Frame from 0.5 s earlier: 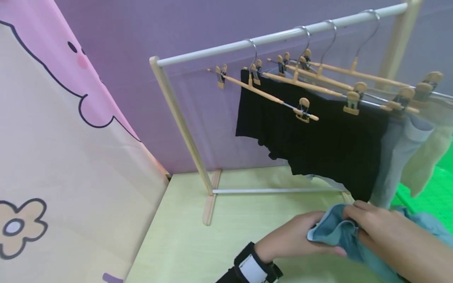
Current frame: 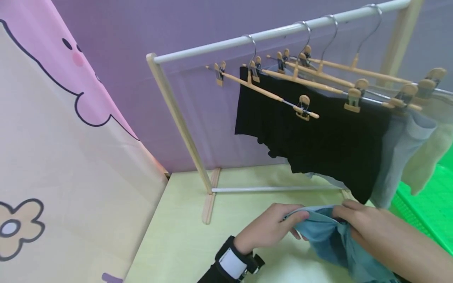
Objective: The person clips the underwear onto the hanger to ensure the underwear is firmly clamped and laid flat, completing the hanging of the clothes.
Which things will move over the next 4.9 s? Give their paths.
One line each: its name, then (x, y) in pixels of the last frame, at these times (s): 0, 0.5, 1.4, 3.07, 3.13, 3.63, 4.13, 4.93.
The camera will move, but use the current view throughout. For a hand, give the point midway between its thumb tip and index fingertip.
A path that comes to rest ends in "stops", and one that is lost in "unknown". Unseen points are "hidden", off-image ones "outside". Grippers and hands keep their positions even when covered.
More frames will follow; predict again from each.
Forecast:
teal boxer briefs: (338, 244) (325, 232) (302, 217) (276, 251) stops
left hand: (311, 219) (289, 197) (244, 171) (215, 215) (218, 215) (219, 210) (220, 208) (235, 229)
right hand: (341, 225) (336, 225) (338, 215) (332, 228) (330, 225) (326, 213) (323, 206) (294, 240)

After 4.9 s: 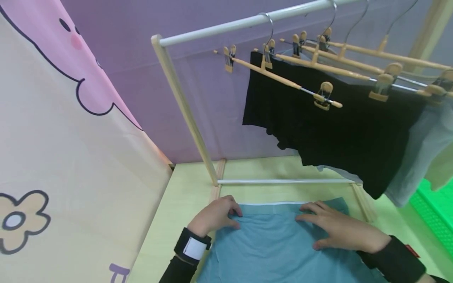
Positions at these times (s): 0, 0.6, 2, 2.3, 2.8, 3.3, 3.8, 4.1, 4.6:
left hand: (242, 223) (229, 177) (209, 153) stops
right hand: (303, 235) (304, 237) (303, 237) (301, 230) (303, 174) (312, 130) (314, 106) (311, 95) (312, 95)

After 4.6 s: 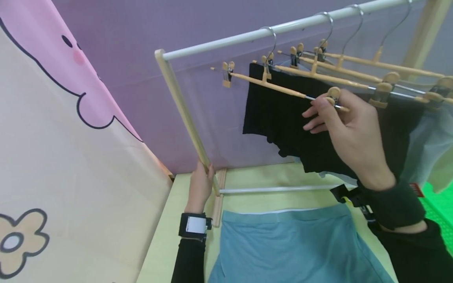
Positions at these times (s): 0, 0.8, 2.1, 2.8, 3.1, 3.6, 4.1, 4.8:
wooden clip hanger: (273, 86) (278, 84) (279, 119) (280, 148) (277, 158) (273, 173) (269, 187) (274, 196)
right hand: (313, 103) (320, 96) (323, 133) (315, 159) (311, 165) (303, 175) (299, 180) (305, 191)

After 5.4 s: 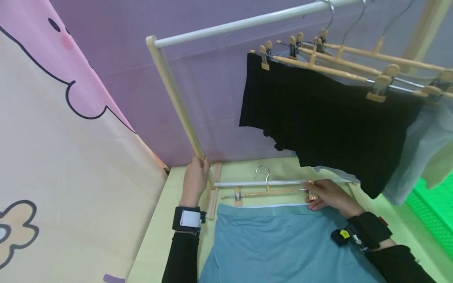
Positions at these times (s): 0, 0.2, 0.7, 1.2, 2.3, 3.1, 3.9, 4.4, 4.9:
left hand: (207, 157) (208, 168) (230, 217) (229, 223) (316, 185) (317, 188) (316, 189) (316, 186) (314, 186)
right hand: (305, 188) (304, 191) (305, 194) (305, 194) (305, 192) (320, 197) (320, 204) (317, 200) (318, 198)

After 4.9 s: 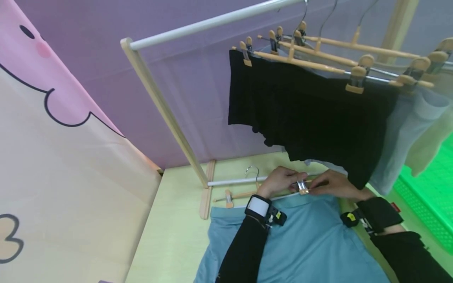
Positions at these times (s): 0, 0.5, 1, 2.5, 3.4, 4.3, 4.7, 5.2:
teal boxer briefs: (280, 241) (279, 240) (280, 239) (279, 241) (279, 241) (276, 243) stops
left hand: (305, 181) (305, 179) (303, 180) (220, 199) (224, 213) (226, 214) (225, 214) (225, 206)
right hand: (309, 192) (309, 189) (306, 183) (308, 186) (304, 178) (239, 191) (227, 200) (229, 191)

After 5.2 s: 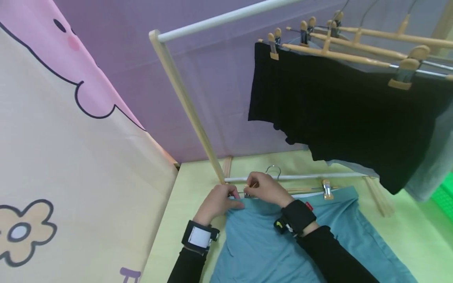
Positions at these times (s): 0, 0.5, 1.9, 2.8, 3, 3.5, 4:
left hand: (242, 204) (244, 198) (247, 190) (244, 186) (244, 186) (242, 186) (241, 189)
right hand: (247, 189) (246, 186) (248, 172) (246, 176) (246, 176) (258, 172) (301, 171)

